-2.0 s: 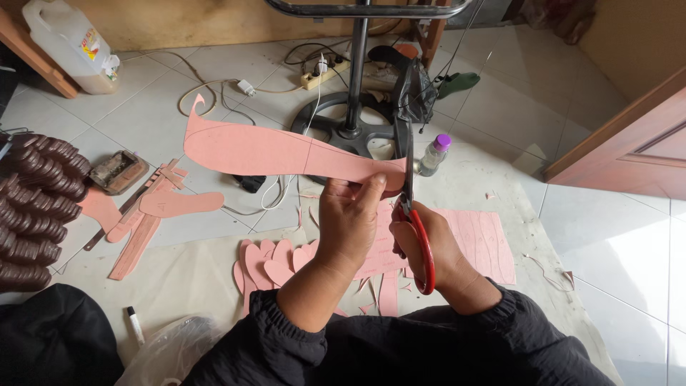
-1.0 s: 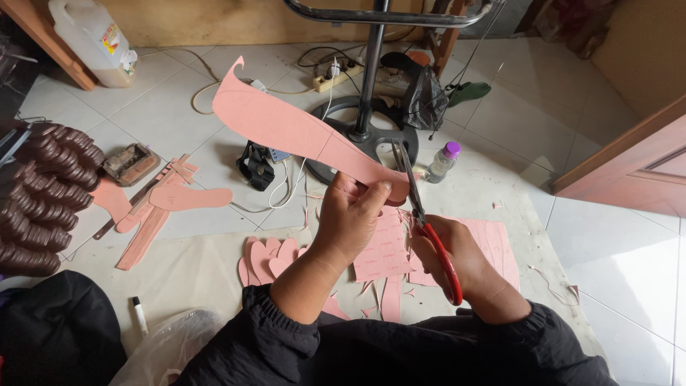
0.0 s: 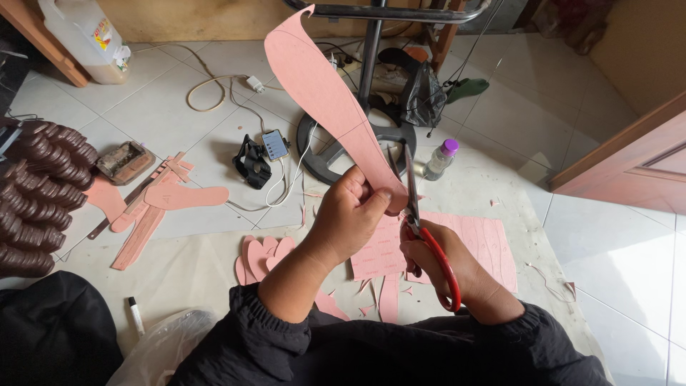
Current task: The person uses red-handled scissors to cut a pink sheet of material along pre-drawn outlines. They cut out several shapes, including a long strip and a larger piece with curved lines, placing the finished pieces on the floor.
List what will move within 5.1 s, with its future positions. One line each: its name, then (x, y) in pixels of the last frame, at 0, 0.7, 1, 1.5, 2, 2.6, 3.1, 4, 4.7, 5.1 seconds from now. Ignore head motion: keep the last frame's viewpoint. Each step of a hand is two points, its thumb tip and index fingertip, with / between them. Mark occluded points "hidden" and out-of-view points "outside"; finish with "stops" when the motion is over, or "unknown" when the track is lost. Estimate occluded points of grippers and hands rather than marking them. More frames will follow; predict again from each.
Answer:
red-handled scissors: (415, 221) (411, 226) (410, 226) (407, 227) (404, 222) (433, 217) (404, 235) (409, 233) (410, 229) (411, 225)
pink insole cutout with pen line: (338, 113) (341, 112) (342, 112) (350, 122) (347, 122) (384, 169) (358, 211) (383, 255) (387, 258) (392, 257)
left hand: (388, 190)/(397, 184) (383, 192)/(390, 186) (383, 192)/(392, 183) (385, 202)/(390, 194) (383, 196)/(388, 188) (374, 194)/(392, 193) (341, 159)/(350, 172) (382, 201)/(387, 196) (380, 202)/(383, 198) (382, 202)/(383, 201)
right hand: (406, 247)/(407, 251) (407, 251)/(411, 257) (405, 250)/(411, 258) (403, 253)/(407, 259) (400, 251)/(403, 260) (405, 240)/(409, 232) (391, 261)/(397, 248) (396, 262)/(389, 243) (396, 250)/(390, 233) (404, 243)/(400, 252)

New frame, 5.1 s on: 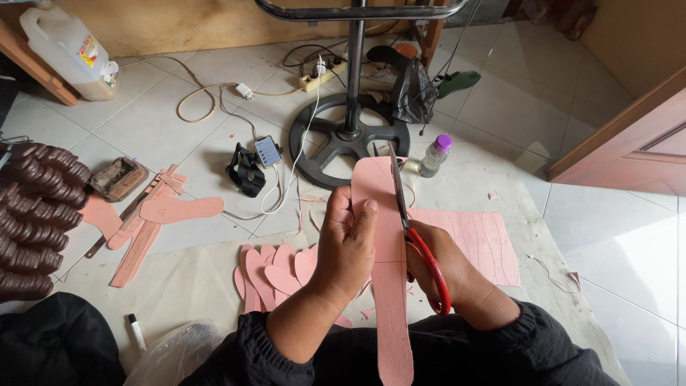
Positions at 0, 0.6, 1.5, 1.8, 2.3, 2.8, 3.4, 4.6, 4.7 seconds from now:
red-handled scissors: (406, 226) (407, 227) (418, 222) (417, 222) (416, 222) (424, 222) stops
pink insole cutout with pen line: (388, 261) (389, 262) (389, 268) (390, 270) (387, 269) (385, 276) (387, 275) (373, 279) (369, 280)
left hand: (374, 204)/(375, 203) (374, 205)/(373, 205) (387, 207)/(391, 206) (386, 208)/(391, 205) (383, 209)/(386, 202) (391, 214)/(399, 206) (391, 215)/(393, 214) stops
right hand: (400, 245)/(397, 254) (402, 247)/(403, 261) (415, 244)/(411, 250) (412, 240)/(410, 253) (413, 240)/(410, 249) (417, 242)/(414, 246) (417, 241)/(415, 251) (420, 245)/(420, 251) (421, 246)/(423, 253)

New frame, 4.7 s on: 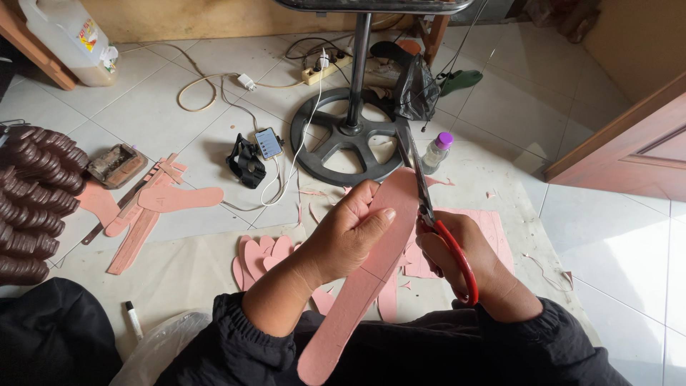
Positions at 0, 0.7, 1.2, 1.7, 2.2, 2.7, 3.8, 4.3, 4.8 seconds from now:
red-handled scissors: (427, 216) (427, 221) (445, 213) (441, 203) (474, 184) (514, 170) (445, 186) (477, 177) (454, 185)
pink insole cutout with pen line: (371, 270) (360, 279) (357, 271) (369, 216) (409, 222) (419, 151) (364, 161) (398, 205) (377, 153)
left hand: (393, 213)/(401, 204) (389, 227)/(405, 207) (386, 221)/(396, 211) (362, 178)/(361, 174) (397, 233)/(387, 210) (380, 178)/(317, 148) (352, 167)/(358, 165) (375, 206)/(390, 195) (363, 169)/(330, 159)
right hand: (421, 240)/(423, 247) (421, 245)/(425, 247) (440, 234)/(444, 247) (415, 216)/(411, 228) (444, 198)/(442, 201) (480, 166)/(479, 166) (414, 195)/(408, 198) (442, 184)/(433, 186) (419, 191)/(419, 200)

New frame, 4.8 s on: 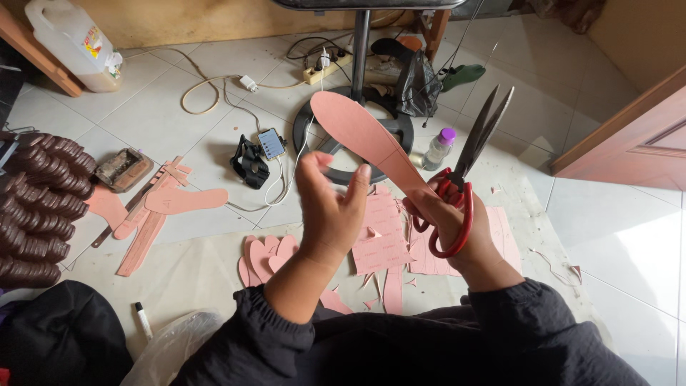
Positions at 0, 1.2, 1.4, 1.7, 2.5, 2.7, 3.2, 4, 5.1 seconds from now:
red-handled scissors: (456, 180) (390, 233) (391, 233) (393, 233) (392, 234) (391, 235) (390, 236) (396, 232) (398, 230)
pink insole cutout with pen line: (377, 150) (340, 149) (339, 148) (341, 152) (336, 153) (337, 154) (337, 155) (344, 166) (347, 164)
left hand: (363, 166)/(330, 157) (349, 173)/(346, 167) (349, 174)/(346, 168) (349, 172)/(347, 171) (345, 174)/(343, 169) (346, 175)/(343, 168) (346, 175)/(342, 172) (335, 165)/(337, 170) (346, 172)/(341, 172)
right hand: (420, 187)/(421, 195) (379, 262)/(383, 270) (383, 260)/(383, 268) (388, 261)/(391, 274) (387, 259)/(390, 273) (388, 258)/(391, 273) (386, 255)/(396, 279) (385, 265)/(397, 287) (386, 255)/(402, 284)

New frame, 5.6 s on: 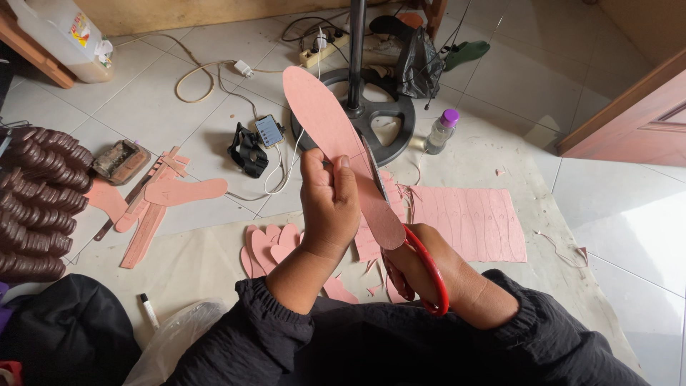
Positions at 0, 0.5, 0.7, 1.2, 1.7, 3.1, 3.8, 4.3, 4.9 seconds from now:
red-handled scissors: (398, 218) (397, 218) (400, 219) (409, 219) (408, 217) (412, 208) stops
pink insole cutout with pen line: (345, 150) (343, 151) (345, 153) (363, 174) (362, 168) (378, 180) (375, 179) (384, 196) (383, 191)
left hand: (344, 159)/(336, 159) (343, 161)/(336, 160) (341, 160)/(339, 163) (358, 171)/(354, 163) (356, 167)/(347, 168) (369, 173)/(364, 168) (365, 176)/(361, 172) (370, 178)/(364, 166) (370, 175)/(357, 175)
right hand: (381, 241)/(401, 275) (382, 242)/(400, 278) (385, 243)/(408, 281) (392, 250)/(407, 270) (396, 242)/(415, 271) (398, 239)/(418, 261) (398, 236)/(409, 254) (398, 246)/(405, 248) (401, 241)/(412, 250)

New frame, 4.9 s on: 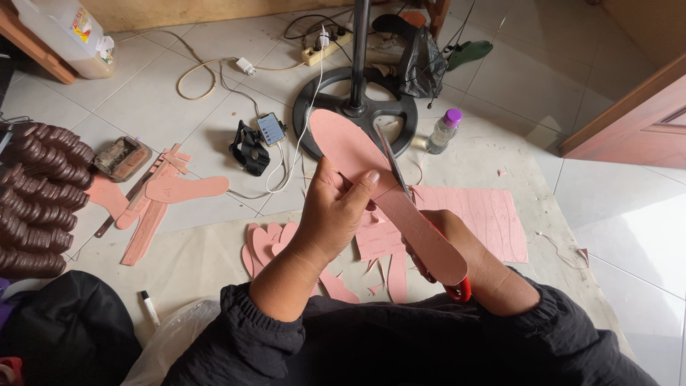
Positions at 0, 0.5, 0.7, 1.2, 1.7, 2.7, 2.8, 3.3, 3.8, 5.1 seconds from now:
red-handled scissors: (413, 204) (413, 202) (414, 202) (415, 204) (414, 202) (398, 194) (411, 188) (479, 182) (507, 222) (504, 230)
pink insole cutout with pen line: (387, 191) (396, 202) (397, 202) (394, 199) (399, 205) (336, 163) (325, 163) (295, 257) (296, 268) (278, 264)
pink insole cutout: (331, 282) (331, 282) (331, 282) (331, 282) (331, 282) (331, 282) (331, 282) (331, 282) (326, 206) (311, 214)
left hand: (374, 175)/(361, 175) (386, 181)/(381, 172) (383, 183)/(377, 172) (381, 181)/(374, 173) (386, 186)/(381, 180) (329, 137)/(341, 162) (318, 139)/(325, 160) (286, 249)/(278, 242) (338, 253)/(328, 242) (314, 288)/(304, 257)
right hand: (404, 241)/(415, 250) (401, 236)/(410, 246) (403, 231)/(411, 242) (410, 243)/(414, 243) (406, 243)/(411, 240) (385, 229)/(398, 227) (394, 222)/(408, 218) (450, 212)/(473, 224) (474, 251)/(496, 251) (472, 270)/(493, 264)

